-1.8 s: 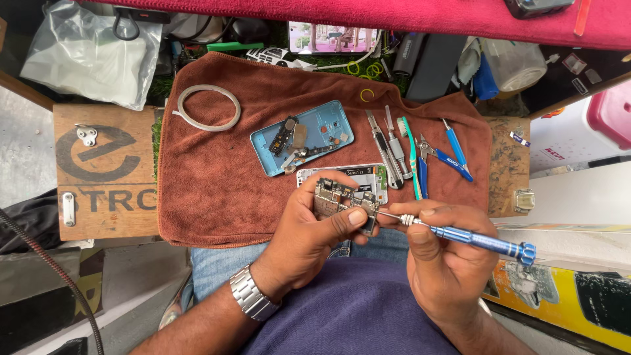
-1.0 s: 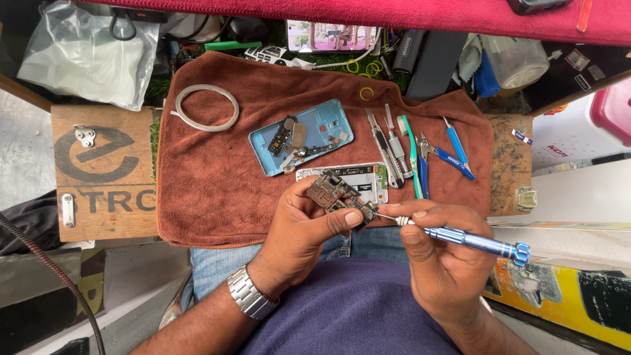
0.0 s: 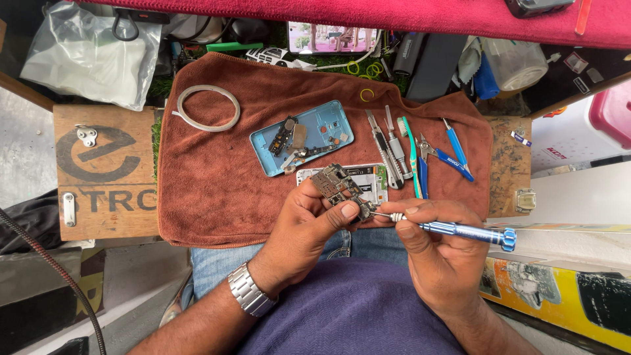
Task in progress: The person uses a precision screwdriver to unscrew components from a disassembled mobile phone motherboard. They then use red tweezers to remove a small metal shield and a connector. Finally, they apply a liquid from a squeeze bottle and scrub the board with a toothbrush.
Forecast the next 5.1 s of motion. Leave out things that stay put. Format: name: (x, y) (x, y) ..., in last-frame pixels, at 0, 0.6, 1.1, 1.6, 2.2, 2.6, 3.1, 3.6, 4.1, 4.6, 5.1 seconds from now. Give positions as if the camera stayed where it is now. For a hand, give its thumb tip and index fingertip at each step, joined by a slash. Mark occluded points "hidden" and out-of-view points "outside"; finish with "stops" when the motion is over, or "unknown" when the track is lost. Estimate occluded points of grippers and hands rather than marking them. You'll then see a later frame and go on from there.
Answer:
blue precision screwdriver: (448, 228) (449, 226) (443, 224) (438, 239) (440, 223) (442, 227) (439, 234) (436, 227) (436, 219) (438, 227) (440, 229)
right hand: (404, 227)/(411, 212) (407, 227)/(411, 211) (403, 226)/(408, 212) (396, 233)/(406, 219) (398, 224)/(402, 213) (399, 226)/(405, 213) (394, 230)/(400, 216) (395, 229)/(396, 216) (397, 223)/(401, 212) stops

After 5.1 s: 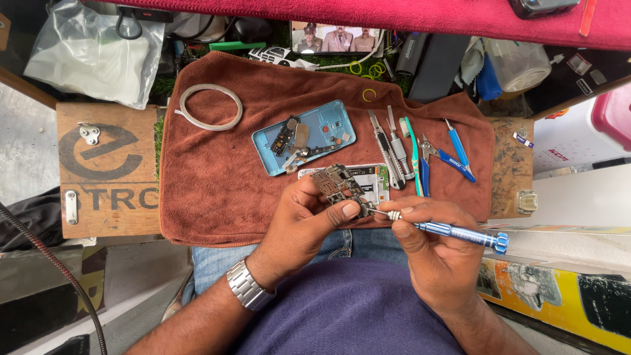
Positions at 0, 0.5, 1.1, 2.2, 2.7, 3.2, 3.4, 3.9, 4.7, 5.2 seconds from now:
phone motherboard: (340, 189) (342, 192) (340, 194) (343, 197) (336, 189) (338, 188) (339, 188) (344, 189) (353, 193) (352, 189)
blue precision screwdriver: (442, 229) (444, 235) (443, 232) (450, 252) (424, 235) (424, 234) (424, 234) (424, 234) (427, 223) (434, 230)
left hand: (352, 207)/(358, 186) (353, 208)/(355, 191) (354, 210)/(353, 202) (359, 211)/(366, 198) (347, 199)/(352, 191) (350, 202)/(353, 188) (350, 204)/(356, 188) (350, 204)/(359, 188) (354, 209)/(365, 200) (355, 206)/(366, 194)
right hand: (400, 227)/(406, 213) (402, 233)/(409, 219) (401, 234)/(405, 221) (401, 238)/(413, 223) (385, 226)/(396, 212) (386, 227)/(405, 212) (386, 225)/(405, 212) (386, 226)/(400, 213) (387, 224)/(398, 213) (392, 228)/(404, 213)

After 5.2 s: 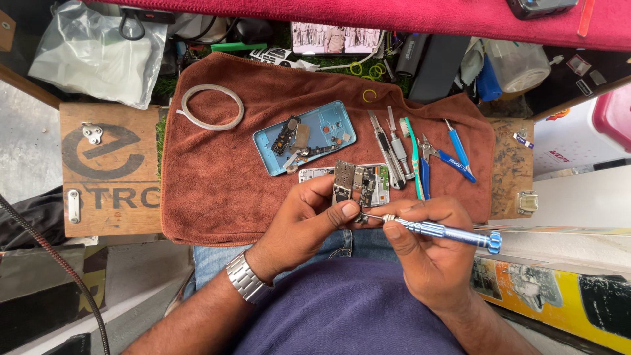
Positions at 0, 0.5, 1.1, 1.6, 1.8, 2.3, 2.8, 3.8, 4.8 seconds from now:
blue precision screwdriver: (435, 230) (435, 225) (420, 215) (418, 213) (413, 208) (418, 211) (420, 209) (422, 214) (417, 207)
left hand: (356, 206)/(367, 194) (349, 202)/(363, 171) (347, 195)/(352, 174) (346, 197)/(352, 174) (346, 196)/(351, 173) (350, 198)/(356, 176) stops
right hand: (393, 227)/(405, 213) (391, 222)/(407, 208) (381, 214)/(393, 203) (379, 213)/(387, 203) (380, 208)/(385, 200) (386, 211)/(390, 201) (387, 210)/(392, 200) (386, 212)/(394, 202) (387, 209)/(389, 202)

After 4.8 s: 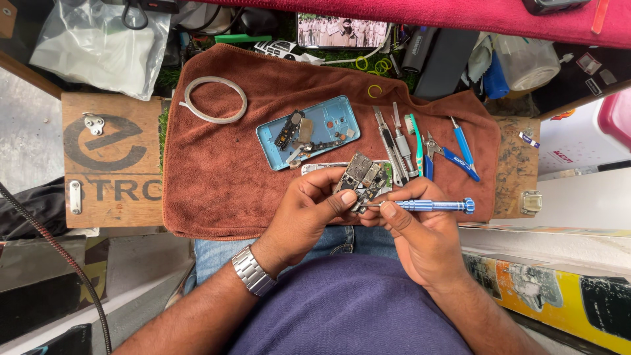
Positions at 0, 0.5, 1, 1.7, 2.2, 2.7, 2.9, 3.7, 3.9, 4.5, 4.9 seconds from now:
blue precision screwdriver: (422, 205) (427, 212) (425, 215) (413, 229) (419, 225) (423, 225) (423, 224) (420, 224) (418, 224) (414, 224) (413, 222)
right hand: (391, 207)/(394, 199) (392, 210)/(400, 200) (388, 213)/(395, 202) (372, 219)/(383, 213) (380, 218)/(387, 212) (385, 219)/(390, 210) (384, 219)/(389, 211) (381, 218)/(388, 211) (379, 220)/(387, 212) (377, 218)/(385, 211) (374, 217)/(382, 210)

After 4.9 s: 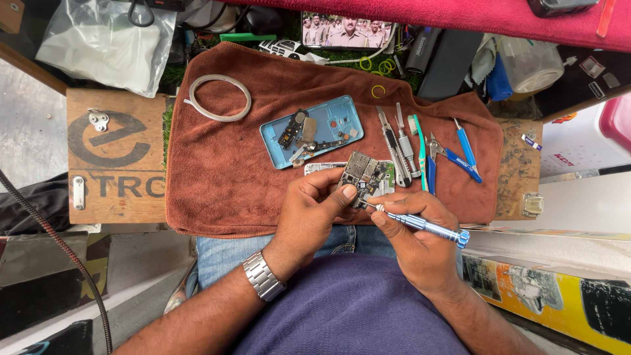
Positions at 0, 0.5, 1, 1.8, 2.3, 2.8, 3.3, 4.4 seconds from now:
phone motherboard: (361, 178) (338, 174) (347, 184) (350, 189) (349, 189) (349, 193) (349, 190) (355, 188)
blue precision screwdriver: (417, 222) (441, 214) (448, 214) (443, 215) (442, 225) (439, 215) (440, 216) (440, 220)
left hand: (352, 189)/(360, 174) (344, 185)/(343, 171) (354, 191)/(344, 156) (362, 201)/(347, 167) (363, 201)/(351, 164) (363, 207)/(363, 163) (357, 200)/(346, 164) (358, 186)/(362, 191)
right hand: (378, 217)/(386, 209) (401, 207)/(412, 197) (407, 207)/(413, 197) (400, 208)/(409, 199) (396, 213)/(407, 206) (400, 210)/(403, 204) stops

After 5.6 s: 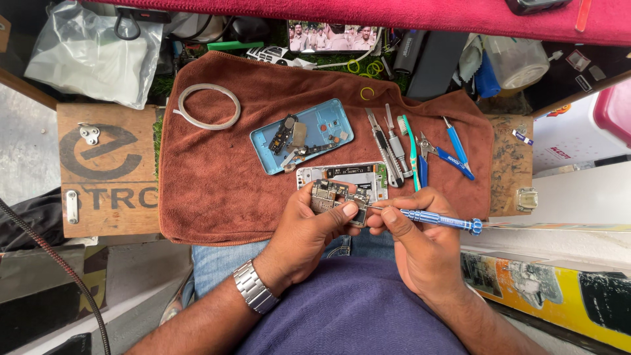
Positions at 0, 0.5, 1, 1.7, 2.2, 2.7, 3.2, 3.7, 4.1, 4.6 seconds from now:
phone motherboard: (340, 201) (344, 197) (320, 186) (315, 186) (316, 190) (322, 192) (324, 197) (326, 209) (327, 208) (330, 203)
blue precision screwdriver: (428, 217) (443, 215) (394, 183) (369, 138) stops
red tweezers: (583, 15) (583, 15) (583, 15) (583, 15) (583, 15) (509, 126) (449, 216) (422, 252) (423, 252) (415, 256)
left hand: (351, 204)/(352, 190) (351, 197)/(355, 181) (333, 185)/(328, 177) (328, 184)/(323, 178) (326, 185)/(322, 184) (330, 188)/(331, 188) (332, 189)/(339, 181) (332, 186)/(343, 194) (339, 193)/(352, 192) (344, 191)/(359, 193)
right hand: (394, 215)/(399, 205) (413, 209)/(416, 200) (388, 194)/(395, 185) (366, 146)/(378, 131) (491, 119)/(496, 117) outside (462, 172)/(448, 160) (390, 240)/(378, 221) (387, 239)/(376, 224) (376, 240)/(382, 225)

